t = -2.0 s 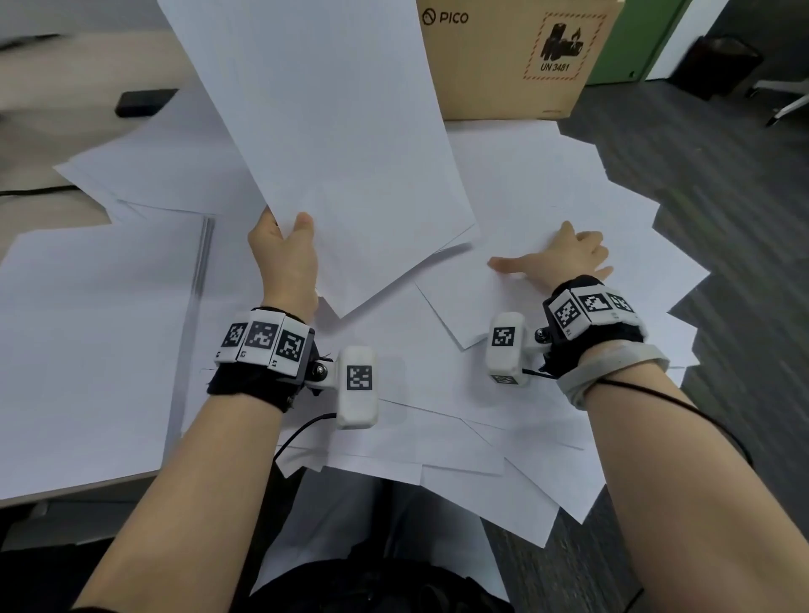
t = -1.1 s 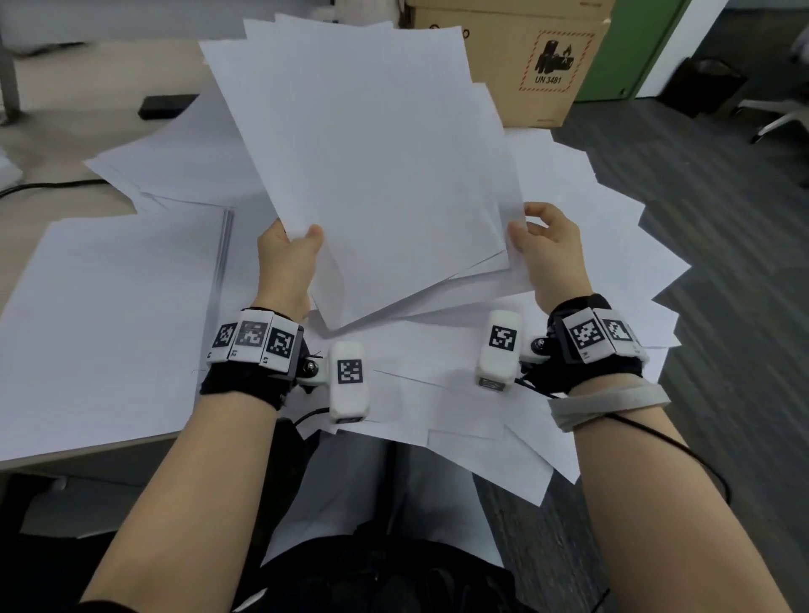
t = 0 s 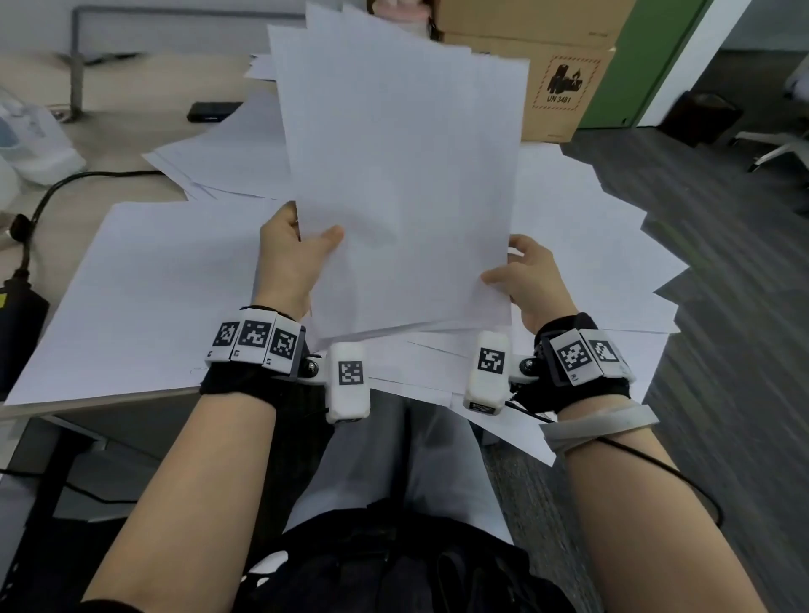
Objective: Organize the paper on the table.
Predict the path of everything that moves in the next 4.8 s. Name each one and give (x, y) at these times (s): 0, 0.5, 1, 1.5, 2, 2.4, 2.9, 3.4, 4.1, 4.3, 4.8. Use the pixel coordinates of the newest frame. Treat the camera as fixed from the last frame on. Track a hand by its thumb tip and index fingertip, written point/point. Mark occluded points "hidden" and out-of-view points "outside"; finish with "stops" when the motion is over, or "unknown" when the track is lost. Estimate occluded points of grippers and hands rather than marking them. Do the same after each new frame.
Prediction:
stack of white paper: (402, 183) (434, 144) (426, 147) (426, 149) (377, 160) (367, 238) (385, 247) (391, 247) (422, 240) (449, 261) (500, 228)
white paper sheet: hidden hidden hidden hidden hidden (490, 294) (505, 305) (517, 295) (523, 290) (528, 292) hidden
left hand: (342, 230)/(331, 209) (354, 215)/(333, 177) (330, 176)/(320, 166) (348, 187)/(349, 184) (337, 215)/(337, 214) (336, 258)/(334, 248) (336, 267)/(341, 270) (338, 268)/(343, 273) (393, 262)/(410, 253) (418, 284)/(433, 281) (422, 253)/(416, 265)
right hand: (490, 280)/(487, 248) (493, 241)/(486, 219) (484, 230)/(485, 207) (469, 235)/(475, 215) (505, 252)/(517, 240) (495, 285)/(522, 272) (520, 312)/(574, 299) (526, 293)/(541, 289) (548, 288)/(544, 291) (534, 280)/(520, 290) (535, 267)/(534, 251)

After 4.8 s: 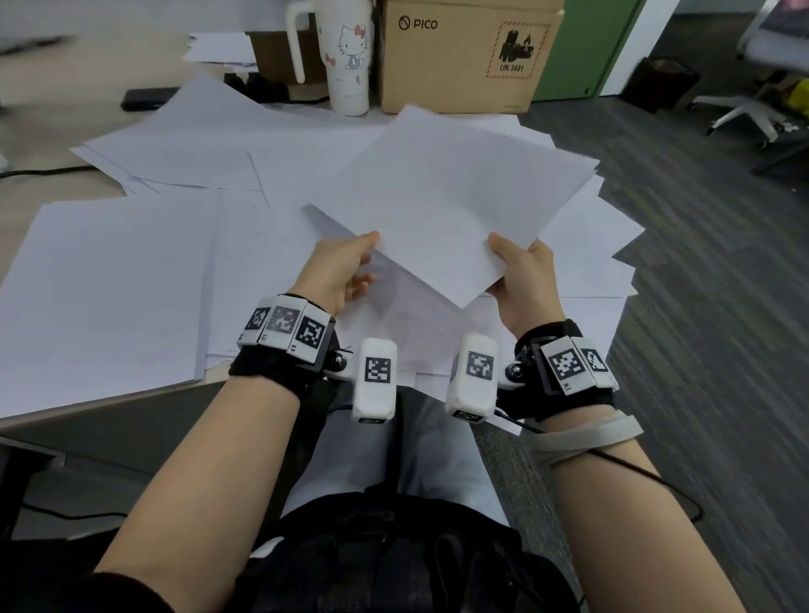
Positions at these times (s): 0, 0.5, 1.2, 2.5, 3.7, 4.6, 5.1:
stack of white paper: (453, 202) (378, 132) (421, 146) (415, 213) (440, 227) (403, 206) (374, 186)
white paper sheet: hidden hidden hidden (316, 173) (342, 168) hidden hidden
left hand: (376, 233)/(371, 247) (332, 179)/(330, 165) (344, 171)/(344, 171) (312, 216)/(311, 208) (266, 182)/(259, 154) (302, 204)/(282, 190) (275, 192)/(271, 183)
right hand: (490, 239)/(488, 223) (463, 240)/(463, 228) (447, 230)/(447, 223) (447, 244)/(455, 239) (448, 246)/(454, 240) (457, 222)/(456, 221) (424, 199)/(423, 201)

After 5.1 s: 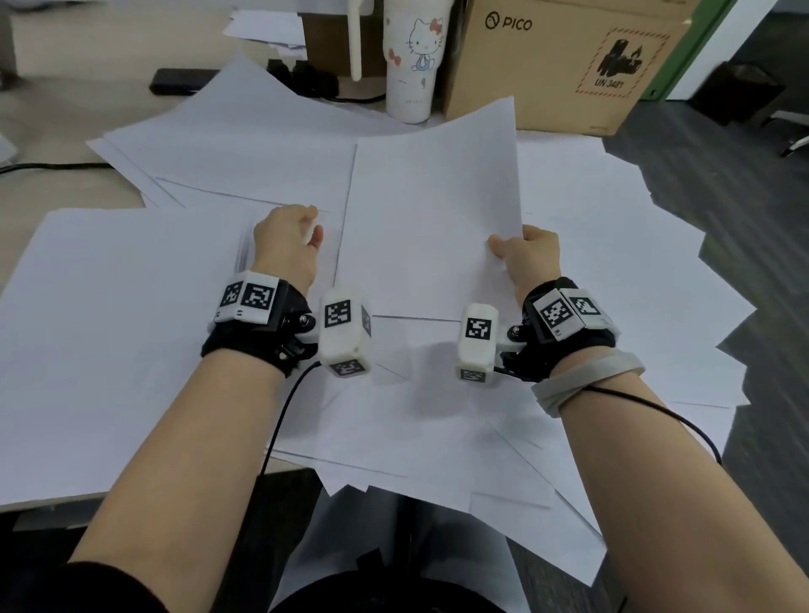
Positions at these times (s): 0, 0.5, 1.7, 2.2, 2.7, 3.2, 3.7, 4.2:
stack of white paper: (432, 221) (426, 223) (423, 257) (430, 228) (430, 219) (452, 148) (471, 183) (482, 193)
white paper sheet: (265, 145) (294, 115) (383, 99) (393, 215) hidden hidden hidden hidden
left hand: (316, 219)/(313, 210) (339, 181)/(335, 186) (310, 155)/(312, 152) (314, 239)/(320, 205) (352, 252)/(367, 235) (328, 245)/(331, 201) (347, 285)/(337, 239) (372, 269)/(370, 248)
right hand: (491, 246)/(488, 245) (486, 241)/(485, 239) (489, 247)/(483, 243) (497, 245)/(486, 242) (495, 255)/(493, 257) (536, 249)/(535, 225) (542, 300)/(540, 269) (512, 306)/(519, 291)

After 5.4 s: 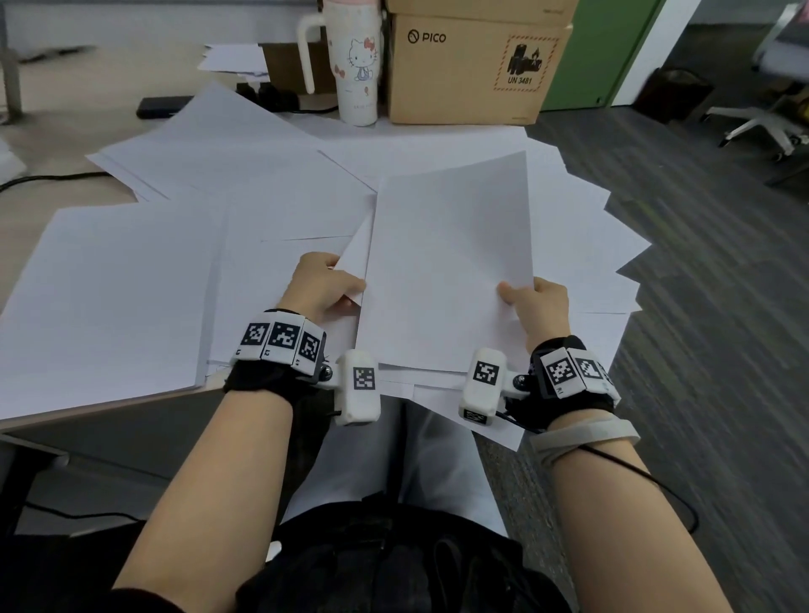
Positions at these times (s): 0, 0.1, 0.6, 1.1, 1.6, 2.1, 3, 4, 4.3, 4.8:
stack of white paper: (449, 265) (447, 263) (432, 262) (420, 257) (401, 279) (375, 263) (360, 137) (397, 149) (423, 192) (415, 211)
white paper sheet: (356, 259) (354, 259) (316, 247) (254, 211) (300, 196) (367, 250) hidden hidden hidden hidden
white paper sheet: hidden hidden hidden hidden hidden hidden hidden hidden (292, 198) (313, 184)
left hand: (358, 289)/(358, 276) (356, 290)/(351, 286) (329, 272)/(323, 261) (208, 261)/(207, 234) (240, 257)/(244, 226) (336, 298)/(331, 290) (277, 198)/(268, 172) (283, 181)/(299, 184) (292, 229)/(268, 216) (306, 208)/(302, 215)
right hand: (500, 290)/(502, 299) (501, 288)/(506, 297) (484, 289)/(490, 296) (477, 291)/(475, 300) (444, 283)/(444, 292) (409, 276)/(408, 271) (439, 229)/(434, 197) (427, 228)/(432, 224) (445, 233)/(456, 230) (442, 242)/(454, 241)

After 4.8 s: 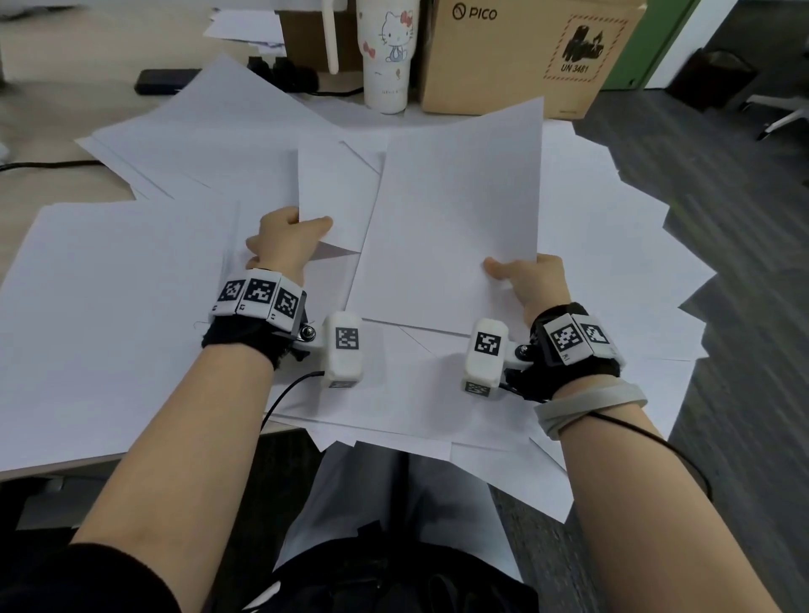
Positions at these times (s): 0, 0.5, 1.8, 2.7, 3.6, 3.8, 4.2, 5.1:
stack of white paper: (453, 225) (452, 228) (446, 243) (443, 234) (468, 156) (468, 163) (462, 166) (475, 241)
white paper sheet: (339, 192) (317, 167) (317, 84) (436, 231) hidden hidden hidden hidden
left hand: (330, 220)/(324, 228) (303, 191)/(293, 185) (272, 119)/(263, 90) (377, 246)/(372, 230) (348, 234)/(335, 197) (356, 232)/(336, 219) (381, 244)/(374, 230) (424, 262)/(428, 254)
right hand: (482, 264)/(496, 262) (480, 264)/(493, 268) (478, 268)/(491, 266) (483, 266)/(487, 265) (495, 247)/(498, 243) (488, 261)/(494, 254) (495, 266)/(503, 263) (603, 308)/(667, 310)

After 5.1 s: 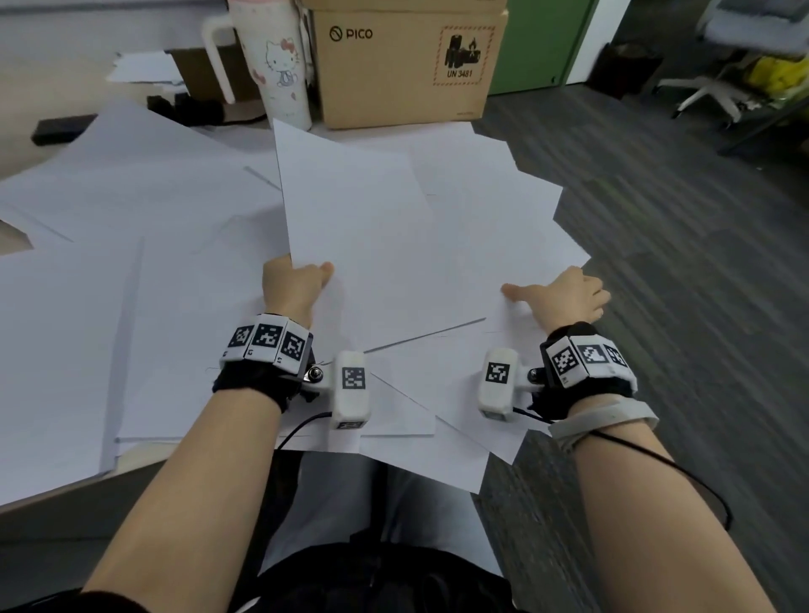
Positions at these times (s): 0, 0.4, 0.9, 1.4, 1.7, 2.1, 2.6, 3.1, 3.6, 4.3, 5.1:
stack of white paper: (373, 243) (372, 244) (352, 262) (332, 288) (316, 297) (329, 337) (304, 308) (294, 260) (300, 229) (312, 214) (311, 217)
white paper sheet: (506, 253) (507, 257) (486, 259) (477, 228) (397, 148) (276, 238) (303, 301) hidden hidden hidden hidden
left hand: (328, 269)/(329, 261) (330, 269)/(330, 262) (311, 276)/(305, 281) (273, 301)/(272, 299) (267, 306)/(266, 307) (217, 285)/(256, 300) (241, 309)/(255, 315) (215, 266)/(225, 248) (230, 241)/(215, 230) (248, 232)/(238, 225) (250, 234)/(245, 226)
right hand: (505, 288)/(564, 282) (519, 286)/(573, 269) (536, 280)/(541, 291) (533, 233)/(532, 260) (419, 156)/(392, 124) (378, 220)/(360, 209) (403, 314)/(395, 290) (412, 265)/(410, 251) (440, 202)/(463, 191) (436, 192)/(484, 192) (456, 169)/(464, 176)

